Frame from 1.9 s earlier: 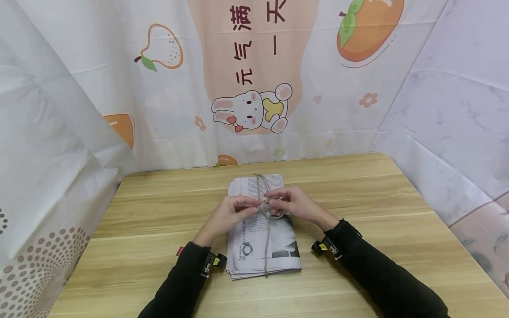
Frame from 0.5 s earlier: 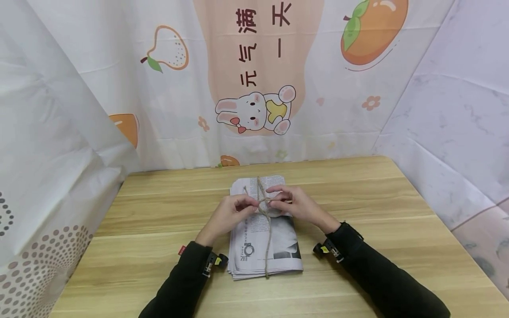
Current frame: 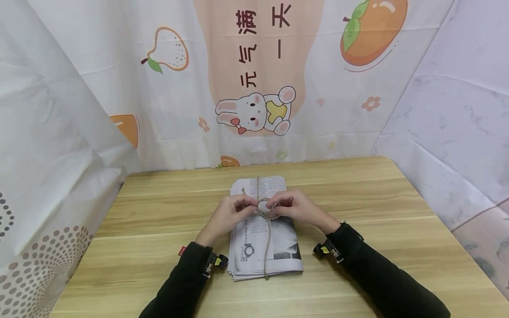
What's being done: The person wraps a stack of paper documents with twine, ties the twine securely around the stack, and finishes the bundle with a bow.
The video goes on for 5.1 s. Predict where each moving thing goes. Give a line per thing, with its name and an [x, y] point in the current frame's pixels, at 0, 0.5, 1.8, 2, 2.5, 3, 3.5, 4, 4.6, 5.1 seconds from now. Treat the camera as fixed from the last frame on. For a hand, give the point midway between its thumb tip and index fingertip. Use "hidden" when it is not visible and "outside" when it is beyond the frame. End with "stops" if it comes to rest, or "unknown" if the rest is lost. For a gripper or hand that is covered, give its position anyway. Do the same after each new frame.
left hand: [261, 209] [260, 206] [247, 207] [245, 207] [242, 209] [234, 208] [231, 209] [230, 209] [230, 208] [241, 209]
right hand: [274, 211] [276, 201] [294, 193] [294, 193] [292, 191] [288, 194] [292, 195] [297, 187] [306, 176] [301, 183]

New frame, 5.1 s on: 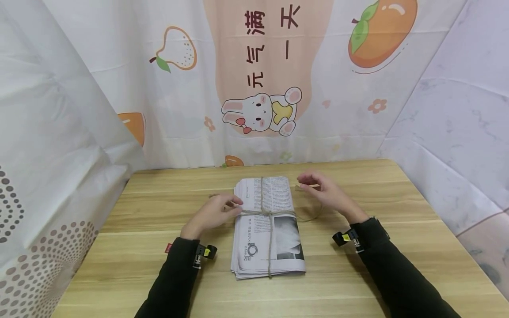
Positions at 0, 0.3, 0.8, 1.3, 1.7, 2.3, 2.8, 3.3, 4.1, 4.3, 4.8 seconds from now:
right hand: [305, 184] [301, 202] [302, 219] [304, 221] [304, 219] [304, 215] [303, 206] [304, 204] [306, 204] [307, 203] [313, 197]

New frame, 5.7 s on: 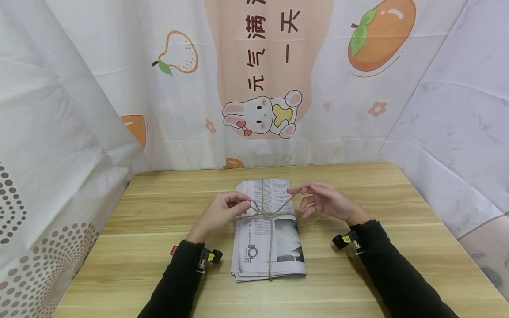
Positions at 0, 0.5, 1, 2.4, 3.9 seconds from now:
right hand: [312, 192] [312, 185] [313, 188] [305, 181] [286, 189]

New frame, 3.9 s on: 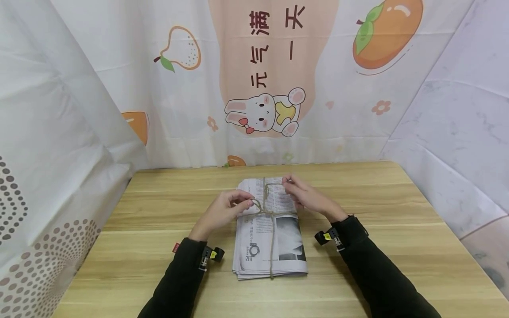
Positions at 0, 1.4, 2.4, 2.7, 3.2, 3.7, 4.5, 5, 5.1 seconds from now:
right hand: [288, 187] [273, 201] [271, 210] [269, 215] [266, 227] [266, 219] [284, 218] [302, 211] [304, 211]

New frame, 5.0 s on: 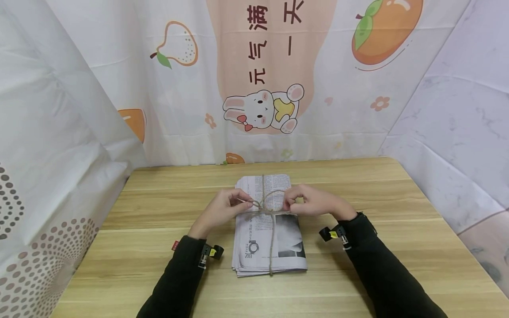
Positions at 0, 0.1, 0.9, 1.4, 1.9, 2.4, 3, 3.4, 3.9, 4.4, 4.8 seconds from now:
right hand: [301, 208] [304, 208] [290, 214] [280, 224] [282, 223] [290, 221] [300, 212] [299, 211] [297, 212] [296, 212] [294, 207]

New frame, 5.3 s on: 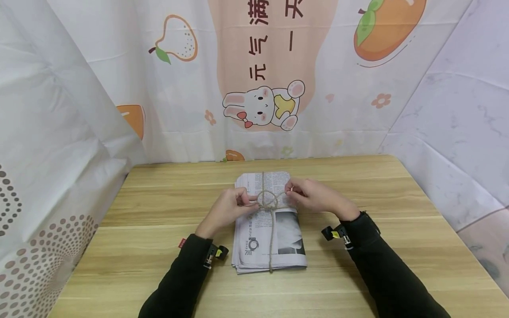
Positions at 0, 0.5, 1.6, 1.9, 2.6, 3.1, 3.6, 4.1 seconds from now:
right hand: [292, 196] [291, 210] [301, 214] [293, 211] [283, 215] [277, 221] [280, 209] [273, 207]

